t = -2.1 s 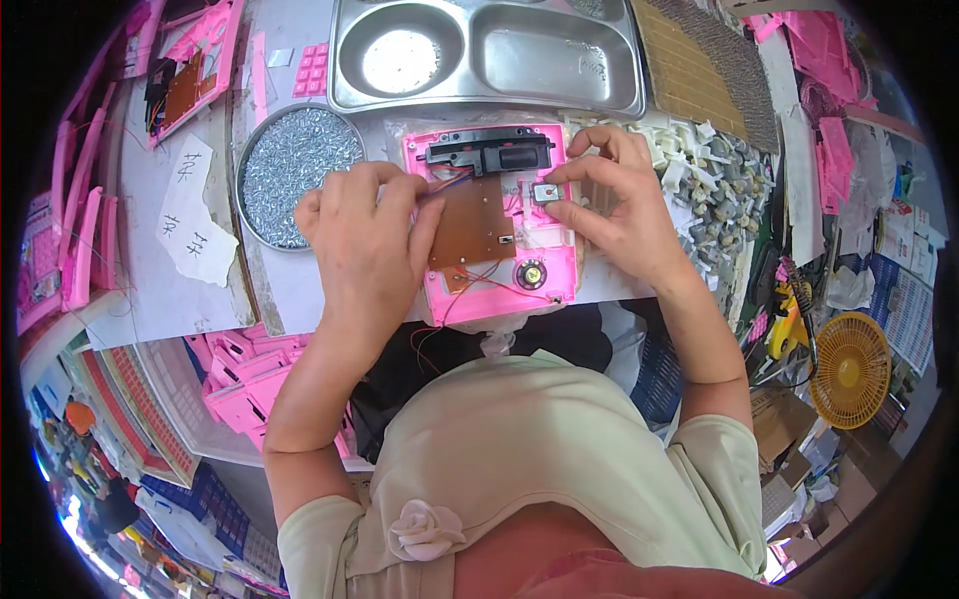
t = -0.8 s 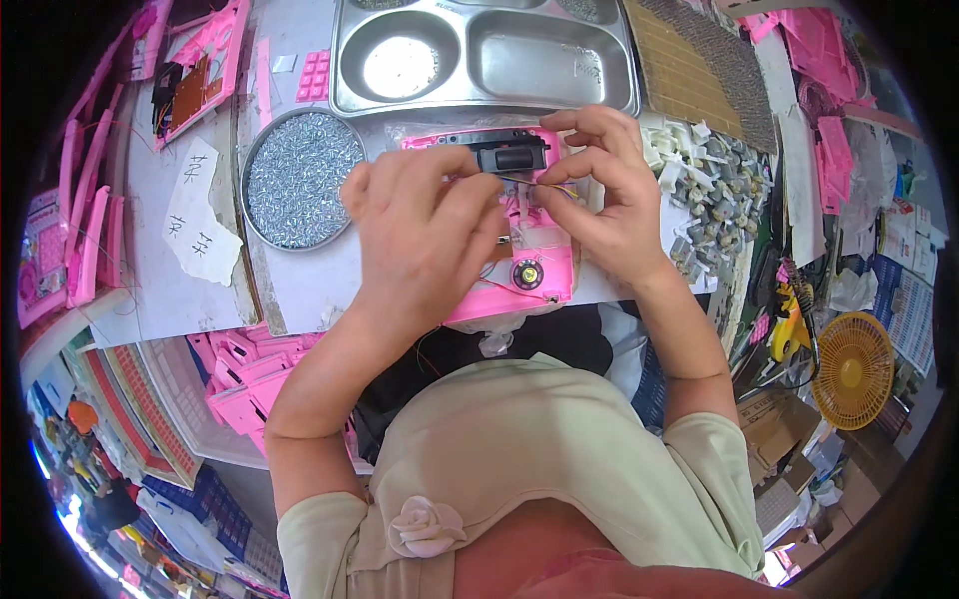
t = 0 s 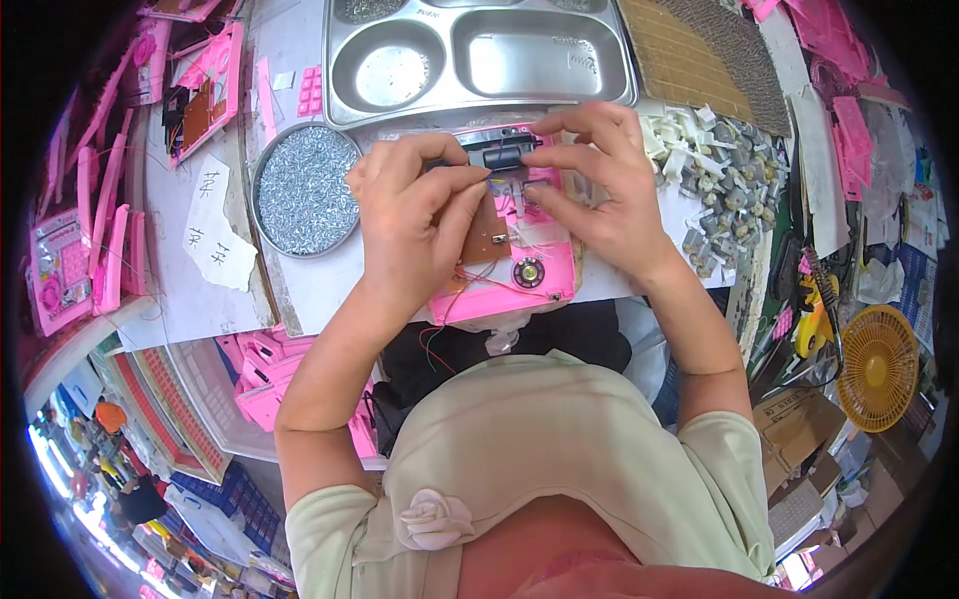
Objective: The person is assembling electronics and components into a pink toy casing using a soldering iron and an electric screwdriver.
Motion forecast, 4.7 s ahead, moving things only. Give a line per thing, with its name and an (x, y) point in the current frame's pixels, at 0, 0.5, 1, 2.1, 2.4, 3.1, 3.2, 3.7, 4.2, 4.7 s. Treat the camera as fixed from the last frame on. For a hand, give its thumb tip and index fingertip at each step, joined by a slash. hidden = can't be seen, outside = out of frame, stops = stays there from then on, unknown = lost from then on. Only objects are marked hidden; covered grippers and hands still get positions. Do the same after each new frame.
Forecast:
black soldering iron: (826, 288) (826, 288) (826, 288) (826, 288) (826, 288) (826, 288) (826, 288) (821, 326) (681, 271) (662, 239)
blue and yellow wire pair: (505, 172) (500, 174) (519, 181) (517, 197) (518, 201) hidden hidden hidden hidden hidden
left hand: (475, 189)/(476, 177) (467, 190)/(463, 181) (461, 214)/(443, 180) (500, 197)/(505, 195) (507, 209)/(504, 205) (491, 198)/(488, 191) (484, 200)/(487, 195) (512, 206)/(504, 197) (522, 205)/(518, 197) (524, 222)/(528, 206)
right hand: (535, 191)/(534, 165) (507, 181)/(507, 171) (542, 184)/(547, 175) (527, 193)/(526, 178) (543, 177)/(539, 164) (605, 218)/(607, 214) (738, 253)/(740, 250) (835, 345)/(829, 348) (678, 291)/(691, 274) (650, 259)/(665, 237)

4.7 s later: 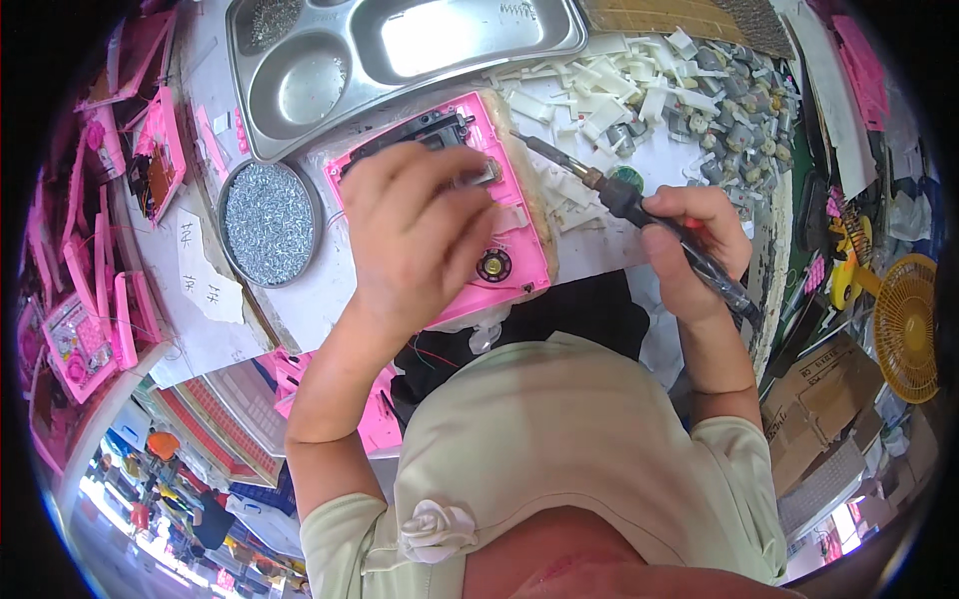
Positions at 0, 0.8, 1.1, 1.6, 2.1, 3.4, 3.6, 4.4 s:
black soldering iron: (635, 210) (649, 196) (639, 227) (618, 226) (617, 226) (632, 221) (633, 221) (630, 206)
left hand: (479, 210)/(474, 194) (466, 241)/(476, 225) (470, 201)/(462, 194) (471, 196)/(463, 188) (469, 196)/(462, 184) (471, 196)/(464, 185) (471, 197)/(463, 186) (470, 180)/(460, 169)
right hand: (634, 229)/(649, 201) (652, 211)/(667, 175) (632, 237)/(643, 203) (620, 237)/(630, 213) (618, 238)/(626, 213) (615, 239)/(622, 213) (622, 237)/(629, 213) (618, 228)/(626, 201)

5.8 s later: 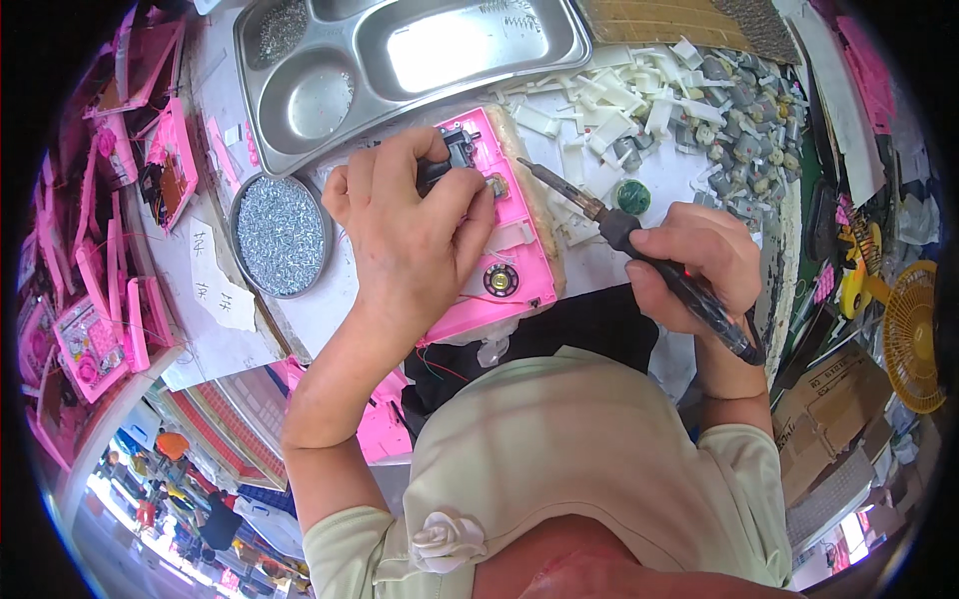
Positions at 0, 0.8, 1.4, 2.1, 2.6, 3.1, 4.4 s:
black soldering iron: (629, 235) (621, 219) (453, 144) (575, 167) (559, 242) (550, 240) (544, 231)
red and blue wire pair: hidden (390, 210) (415, 185) (425, 186) (431, 187) (428, 189) (418, 204)
left hand: (480, 195)/(469, 190) (366, 231)/(362, 215) (424, 199)/(423, 184) (429, 204)/(415, 200) (422, 200)/(409, 201) stops
right hand: (626, 255)/(641, 234) (612, 245)/(627, 199) (433, 185)/(386, 107) (544, 210)/(552, 145) (550, 263)/(553, 227) (540, 253)/(533, 234) (537, 243)/(525, 224)

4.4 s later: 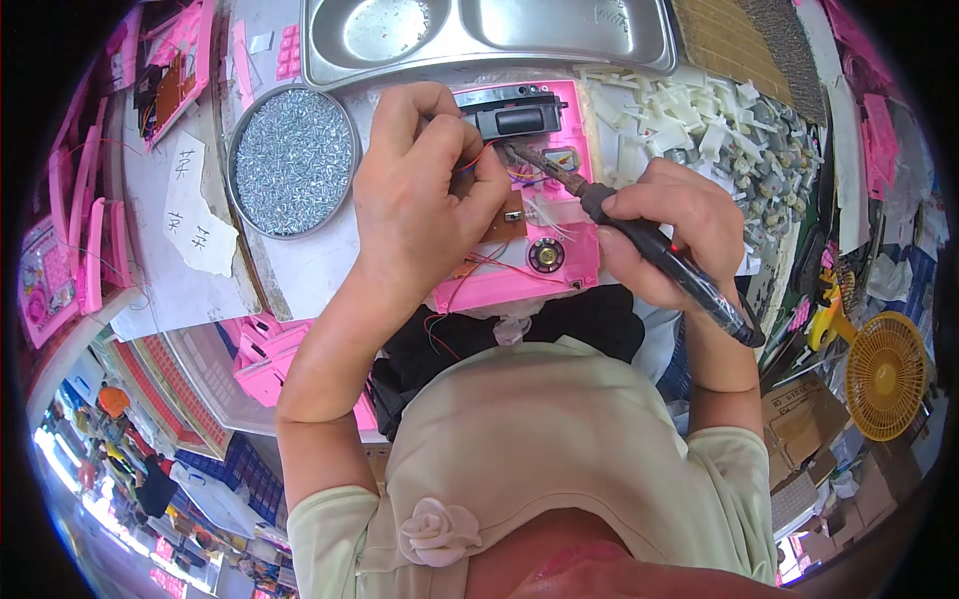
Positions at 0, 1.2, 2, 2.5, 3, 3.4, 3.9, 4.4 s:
black soldering iron: (617, 214) (684, 225) (599, 157) (687, 230) (670, 269) (666, 266) (664, 264) (678, 266)
red and blue wire pair: (477, 157) (481, 145) hidden hidden (455, 154) stops
left hand: (481, 150)/(467, 148) (477, 156)/(463, 144) (532, 207)/(526, 199) (524, 231)/(521, 220) (508, 243)/(518, 230) stops
right hand: (599, 225)/(610, 203) (662, 239)/(695, 213) (565, 202)/(581, 141) (649, 259)/(673, 230) (655, 277)/(654, 249) (650, 273)/(646, 247) (647, 276)/(641, 244) (669, 275)/(668, 248)

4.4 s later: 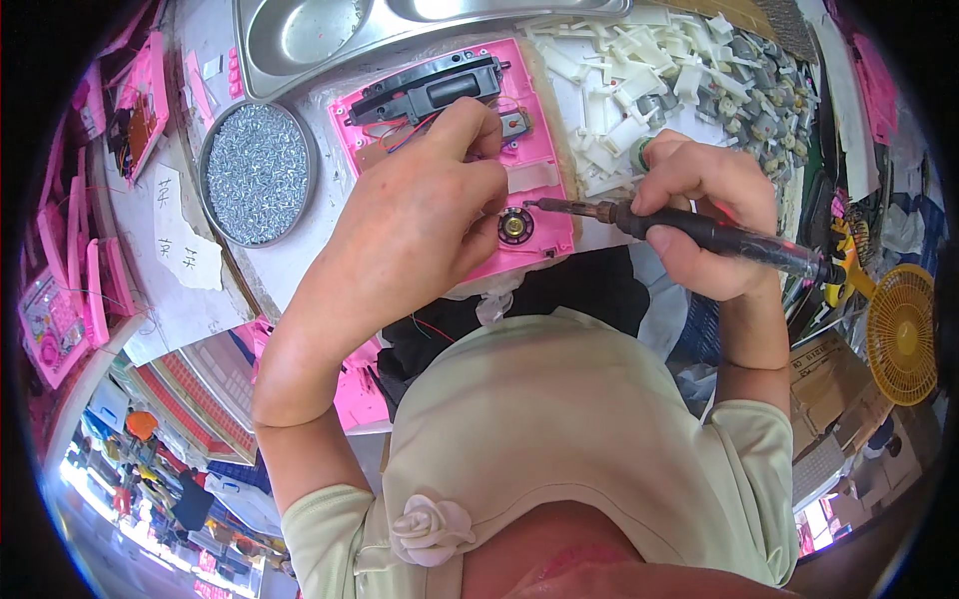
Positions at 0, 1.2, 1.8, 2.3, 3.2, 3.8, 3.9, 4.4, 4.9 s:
black soldering iron: (659, 223) (663, 240) (698, 229) (717, 223) (856, 285) (864, 303) (864, 264) stops
left hand: (480, 216)/(484, 202) (487, 218)/(488, 203) (486, 217)/(485, 203) (488, 125)/(481, 102) (449, 152)/(451, 134) (402, 153)/(423, 121) (402, 155)/(421, 121) (456, 216)/(486, 193) (462, 230)/(485, 200)
right hand: (651, 234)/(644, 204) (638, 241)/(630, 216) (684, 237)/(682, 201) (702, 235)/(706, 194) (864, 298)/(867, 283) (875, 300)/(872, 299) (875, 268)/(870, 269) (601, 225)/(607, 208) (552, 188)/(556, 157)

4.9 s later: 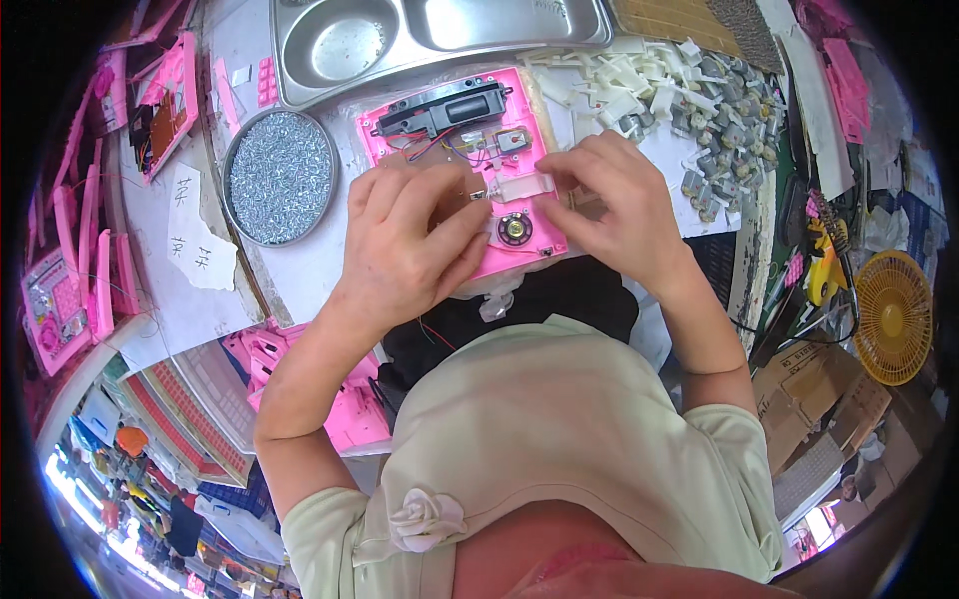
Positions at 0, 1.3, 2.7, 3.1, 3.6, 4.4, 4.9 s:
pink plastic cover panel: (847, 84) (847, 84) (847, 84) (847, 84) (847, 84) (836, 70) outside
left hand: (467, 236)/(489, 206) (498, 205)/(505, 153) (485, 133)/(486, 98) (486, 147)/(486, 113) (490, 133)/(484, 103) (497, 129)/(507, 92) outside
right hand: (546, 197)/(549, 169) (536, 138)/(552, 132) (667, 0)/outside outside outside (850, 83)/(846, 82) (694, 5)/outside

